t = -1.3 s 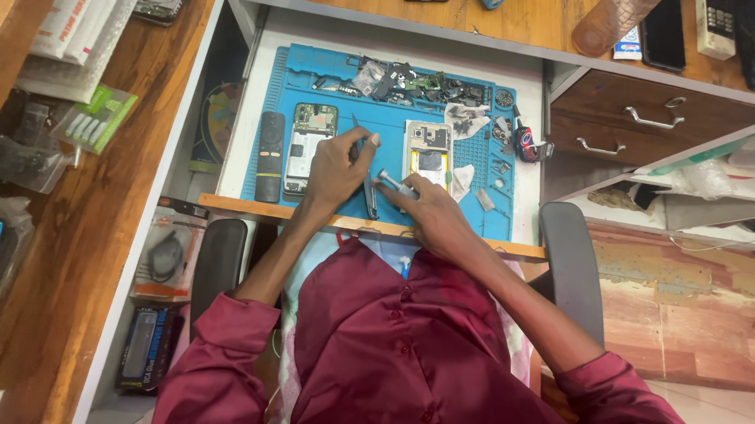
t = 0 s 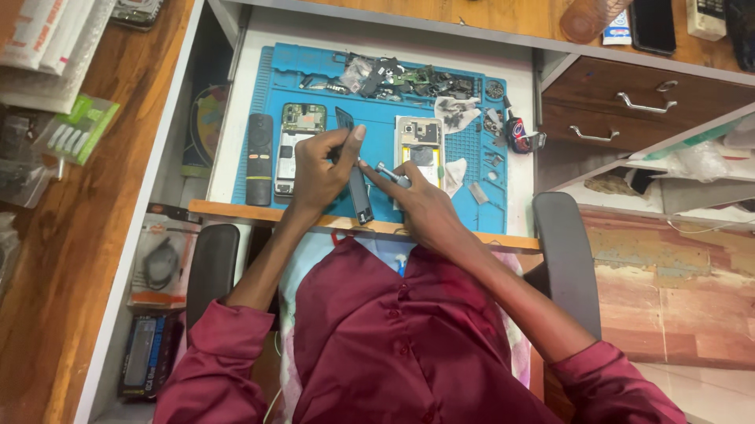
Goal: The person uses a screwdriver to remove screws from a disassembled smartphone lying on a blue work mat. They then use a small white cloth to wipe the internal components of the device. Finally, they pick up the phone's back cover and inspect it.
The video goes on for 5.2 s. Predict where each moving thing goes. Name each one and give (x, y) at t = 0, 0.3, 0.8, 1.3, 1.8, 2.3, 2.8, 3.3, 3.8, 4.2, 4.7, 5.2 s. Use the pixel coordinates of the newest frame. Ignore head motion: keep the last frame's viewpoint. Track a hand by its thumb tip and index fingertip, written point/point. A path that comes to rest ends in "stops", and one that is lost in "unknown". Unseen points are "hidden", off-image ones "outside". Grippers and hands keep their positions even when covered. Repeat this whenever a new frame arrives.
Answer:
gray phone back cover: (355, 172) (347, 176) (356, 181) (354, 186) (358, 187) (365, 186) (346, 179) (333, 130) (324, 126) (337, 136) (326, 128) (322, 135)
small gray screwdriver: (395, 177) (400, 169) (404, 157) (394, 168) (393, 180) (401, 166) (419, 157) (439, 157) (459, 157) (473, 157) stops
blue rotary tool with metal rod: outside outside outside outside outside outside outside outside outside outside (484, 85) (418, 234)
left hand: (362, 131)/(355, 153) (349, 126)/(348, 161) (353, 137)/(354, 173) (356, 138)/(356, 175) (363, 142)/(362, 177) (365, 143)/(365, 175) (340, 133)/(344, 164) (342, 129)/(319, 116) (310, 119)/(311, 94) (309, 113)/(346, 104) (328, 124)/(334, 102) (308, 118)/(344, 112)
right hand: (408, 200)/(364, 165) (390, 194)/(368, 159) (373, 193)/(375, 177) (365, 204)/(371, 189) (371, 206)/(375, 192) (378, 191)/(384, 186) (392, 175)/(395, 175) (442, 165)/(440, 144) (457, 144)/(460, 129) outside (507, 72)/(475, 84) (414, 240)/(408, 233)

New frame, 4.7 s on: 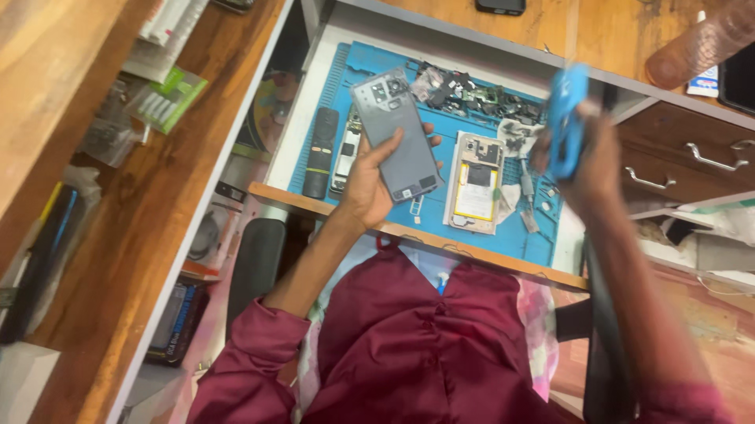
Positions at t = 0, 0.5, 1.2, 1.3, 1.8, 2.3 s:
gray phone back cover: (395, 135) (391, 142) (395, 149) (398, 153) (413, 164) (428, 172)
blue rotary tool with metal rod: (567, 121) (473, 261) (471, 264) (470, 263) (477, 256) (484, 252)
left hand: (400, 133)/(407, 111) (381, 123)/(417, 124) (386, 126)/(425, 132) (387, 127)/(427, 136) (412, 142)/(450, 158) (437, 160)/(466, 169)
right hand: (589, 109)/(550, 115) (460, 262)/(452, 253) (456, 262)/(453, 261) (457, 260)/(456, 260) (463, 254)/(460, 252) (471, 246)/(467, 246)

